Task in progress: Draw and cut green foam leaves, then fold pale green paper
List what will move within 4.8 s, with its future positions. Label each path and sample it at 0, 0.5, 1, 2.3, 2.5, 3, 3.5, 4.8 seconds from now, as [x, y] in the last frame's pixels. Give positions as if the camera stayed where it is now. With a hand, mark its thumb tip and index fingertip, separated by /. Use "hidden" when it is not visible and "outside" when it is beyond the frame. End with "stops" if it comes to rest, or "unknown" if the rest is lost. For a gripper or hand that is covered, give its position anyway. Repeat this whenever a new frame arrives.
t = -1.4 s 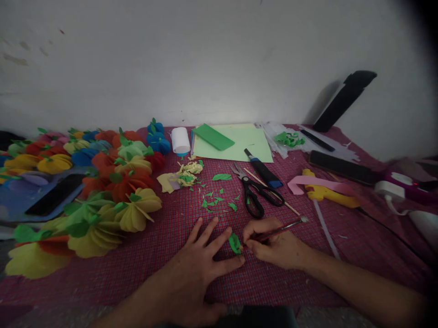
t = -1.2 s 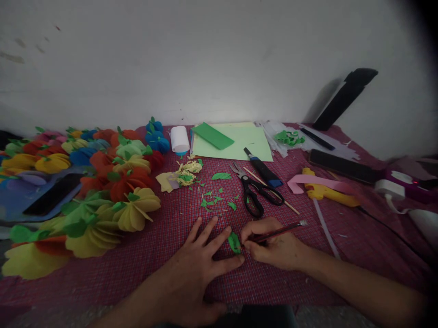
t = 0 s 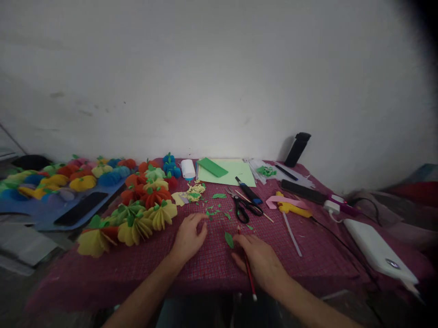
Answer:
red pencil: [247, 264] [235, 258] [228, 263] [262, 236] [260, 241] stops
green foam leaf: [229, 240] [228, 238] hidden [230, 249] [231, 249] [231, 248] [232, 248] [233, 252]
left hand: [203, 224]/[209, 220] [200, 222]/[205, 217] [201, 223]/[206, 220] [223, 289]/[236, 257] [223, 290]/[237, 256] [222, 287]/[237, 254] [221, 288]/[238, 256] [213, 283]/[237, 263]
right hand: [239, 253]/[233, 245] [234, 242]/[230, 241] [234, 240]/[226, 240] [244, 232]/[240, 239] [240, 241]/[240, 245] [239, 241]/[236, 244] [239, 241]/[237, 245] [242, 248]/[239, 252]

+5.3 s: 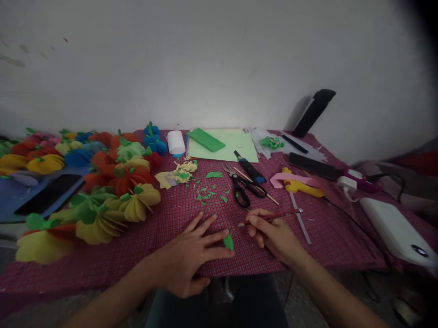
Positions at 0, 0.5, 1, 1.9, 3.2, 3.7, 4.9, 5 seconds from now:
red pencil: [270, 218] [266, 232] [264, 233] [264, 235] [266, 238] [270, 231] [266, 235] [265, 235]
right hand: [249, 218]/[249, 224] [241, 233]/[241, 238] [240, 236]/[240, 240] [241, 236]/[240, 241] [243, 245]/[242, 250] [243, 230]/[243, 235] [242, 236]/[241, 242] [241, 237]/[240, 243]

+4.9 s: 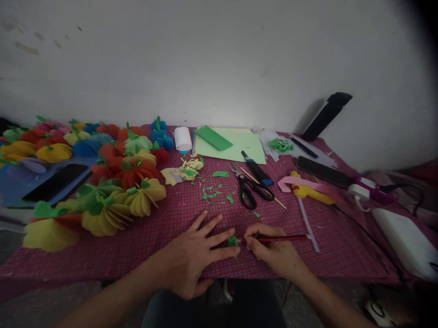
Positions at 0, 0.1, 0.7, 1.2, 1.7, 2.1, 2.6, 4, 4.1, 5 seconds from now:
red pencil: [273, 239] [273, 240] [274, 239] [272, 241] [277, 238] [274, 243] [276, 239] [278, 234] [285, 229] [277, 230]
left hand: [204, 281]/[241, 250] [204, 281]/[240, 253] [205, 279]/[241, 256] [203, 279]/[242, 260] [202, 278]/[242, 264] [203, 278]/[242, 264] [201, 277]/[241, 264] [206, 279]/[240, 262] [210, 268]/[233, 250] [230, 253]/[234, 233]
right hand: [248, 238]/[246, 244] [247, 239]/[245, 245] [248, 239]/[247, 244] [247, 242]/[244, 248] [251, 240]/[249, 246] [247, 245]/[245, 253] [252, 243]/[250, 249] [251, 232]/[250, 237] [259, 221]/[255, 227] [261, 226]/[255, 220]

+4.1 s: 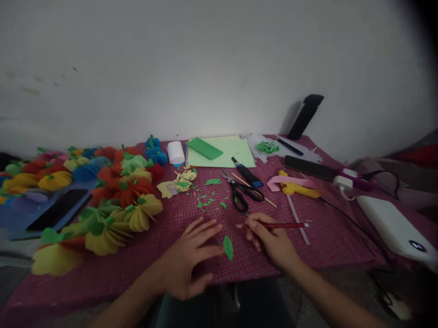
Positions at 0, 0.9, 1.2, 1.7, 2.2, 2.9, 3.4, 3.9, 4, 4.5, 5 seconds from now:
red pencil: [272, 226] [269, 231] [266, 233] [267, 236] [264, 233] [269, 233] [270, 242] [263, 211] [254, 187] [222, 183] [205, 214]
green foam leaf: [228, 248] [228, 248] [230, 247] [234, 257] [230, 248] [221, 223] [232, 231] [235, 199] [231, 179] [214, 180] [215, 182]
left hand: [208, 272]/[227, 252] [226, 256]/[229, 236] [226, 254]/[229, 241] [233, 286]/[242, 251] [229, 261]/[233, 235] [219, 226]/[219, 224] [223, 238]/[222, 239] [208, 191]/[211, 186] [209, 185]/[212, 178] [168, 162]/[164, 150] [169, 163]/[165, 153]
right hand: [249, 221]/[247, 228] [250, 226]/[245, 222] [246, 228]/[241, 223] [248, 230]/[243, 226] [246, 229]/[241, 227] [249, 224]/[243, 225] [245, 233]/[241, 237] [247, 201]/[243, 205] [241, 182]/[237, 186] [220, 179]/[217, 179] [208, 205]/[203, 205]

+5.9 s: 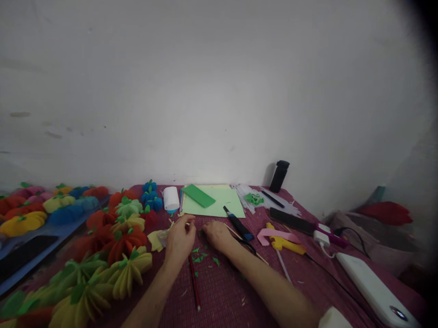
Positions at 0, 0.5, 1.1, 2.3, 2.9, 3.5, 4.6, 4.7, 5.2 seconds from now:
green foam leaf: [209, 224] [208, 219] [202, 219] [204, 222] [203, 221] [194, 216] [197, 218] [193, 217] [200, 219]
small stack of green foam leaves: [207, 228] [208, 226] [206, 234] [206, 236] [205, 237] [200, 228] [204, 221] [201, 219] [204, 224]
left hand: [191, 223]/[195, 218] [191, 224]/[194, 219] [205, 224]/[202, 228] [209, 229]/[207, 228] [208, 228]/[203, 229] [200, 221]/[195, 223] [204, 224]/[199, 229] [201, 222]/[197, 227] [205, 226]/[203, 230]
right hand: [202, 236]/[203, 229] [208, 220]/[207, 222] [205, 215]/[205, 219] [203, 222]/[206, 214] [203, 222]/[205, 213] [201, 227]/[203, 226] [213, 206]/[211, 204] [212, 207]/[211, 210] [206, 221]/[206, 220]

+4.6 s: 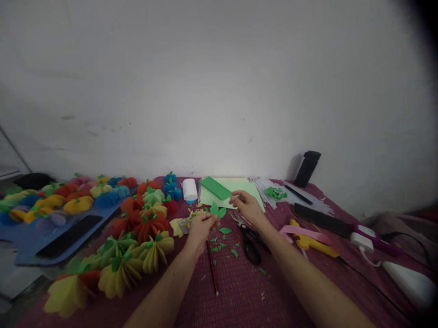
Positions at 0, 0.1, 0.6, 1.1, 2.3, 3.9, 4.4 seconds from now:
green foam leaf: [214, 209] [211, 208] [218, 210] [221, 211] [212, 208] [271, 182] hidden
small stack of green foam leaves: [222, 212] [219, 210] [221, 215] hidden [225, 206] [271, 191] hidden
left hand: [221, 215]/[217, 220] [219, 213]/[215, 218] [223, 217]/[221, 221] [225, 217]/[222, 221] [216, 212]/[213, 216] [235, 233]/[239, 232] [244, 259]/[249, 262]
right hand: [231, 199]/[228, 196] [230, 200]/[228, 202] [224, 213]/[223, 212] [223, 215]/[223, 207] [226, 205]/[224, 207] [268, 180]/[269, 179] unknown

